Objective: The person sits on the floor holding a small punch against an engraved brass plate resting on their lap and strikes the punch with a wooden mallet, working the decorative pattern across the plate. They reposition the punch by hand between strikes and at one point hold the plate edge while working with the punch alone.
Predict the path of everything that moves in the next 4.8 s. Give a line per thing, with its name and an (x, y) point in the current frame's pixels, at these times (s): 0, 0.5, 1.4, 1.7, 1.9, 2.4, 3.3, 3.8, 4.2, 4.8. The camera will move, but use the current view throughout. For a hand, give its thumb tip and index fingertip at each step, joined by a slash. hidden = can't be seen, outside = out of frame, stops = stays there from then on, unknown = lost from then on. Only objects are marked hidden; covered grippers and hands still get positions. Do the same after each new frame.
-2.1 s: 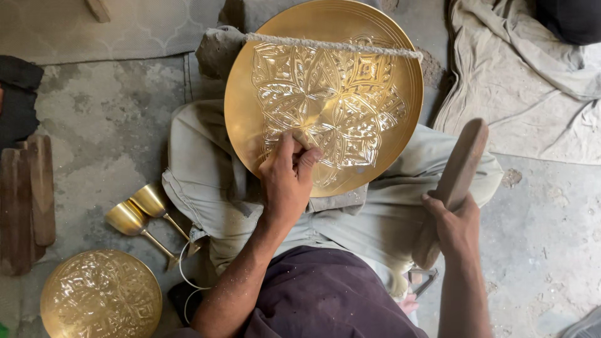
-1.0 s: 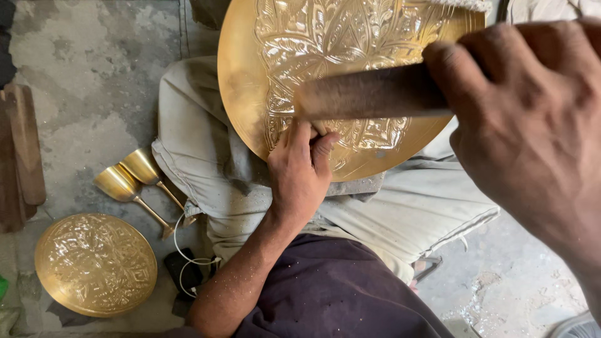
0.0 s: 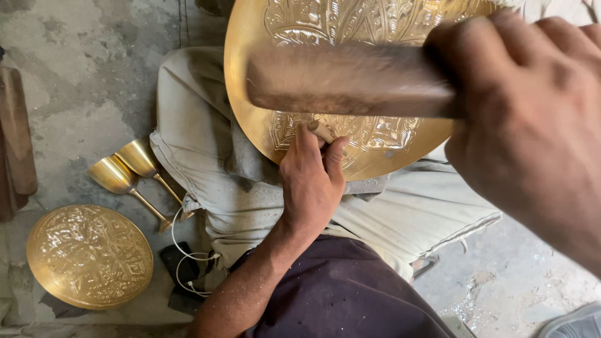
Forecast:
wooden mallet stick: (413, 81) (435, 115) (515, 120) (474, 139) (478, 148) (462, 170) (455, 189) (522, 173) (433, 122) (420, 108)
small engraving punch: (322, 132) (332, 140) (360, 121) (367, 130) (368, 135) (374, 141) (378, 159) (327, 126) (332, 137) (326, 143)
left hand: (346, 140)/(325, 140) (348, 141)/(332, 138) (360, 139)/(362, 117) (359, 140)/(367, 124) (359, 146)/(371, 128) (357, 150)/(381, 130) (357, 166)/(374, 150) (349, 135)/(335, 129) (349, 137)/(335, 135) (347, 144)/(327, 139)
right hand: (474, 100)/(440, 59) (494, 123)/(469, 96) (503, 138)/(517, 94) (506, 160)/(511, 122) (496, 159)/(506, 137) (477, 177)/(490, 157) (456, 215)/(476, 190) (482, 201)/(511, 177) (492, 145)/(477, 100) (456, 107)/(441, 71)

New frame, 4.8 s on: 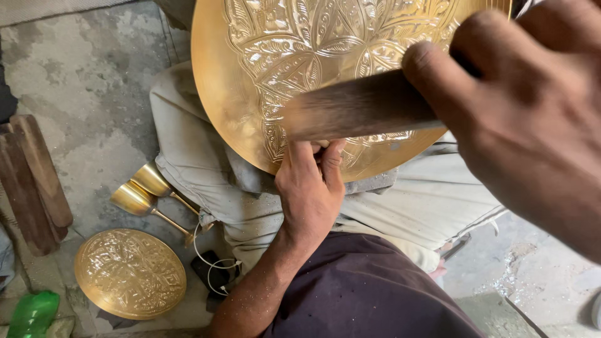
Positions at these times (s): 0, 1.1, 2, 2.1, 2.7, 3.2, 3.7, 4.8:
wooden mallet stick: (408, 99) (537, 89) (467, 161) (536, 159) (508, 177) (560, 139) (417, 84) (511, 104)
small engraving punch: (320, 144) (355, 122) (375, 138) (378, 136) (380, 147) (313, 147) hidden (368, 132)
left hand: (342, 142)/(321, 139) (363, 144)/(355, 113) (360, 152)/(374, 125) (357, 150)/(380, 125) (353, 156)/(380, 138) (339, 144)/(319, 139) (337, 153)/(317, 144) (369, 149)/(362, 133)
right hand: (450, 91)/(425, 54) (532, 117)/(552, 81) (503, 175)/(498, 151) (501, 182)/(495, 157) (469, 192)/(483, 167) (514, 171)/(523, 154) (449, 61)/(432, 20) (532, 140)/(524, 100)

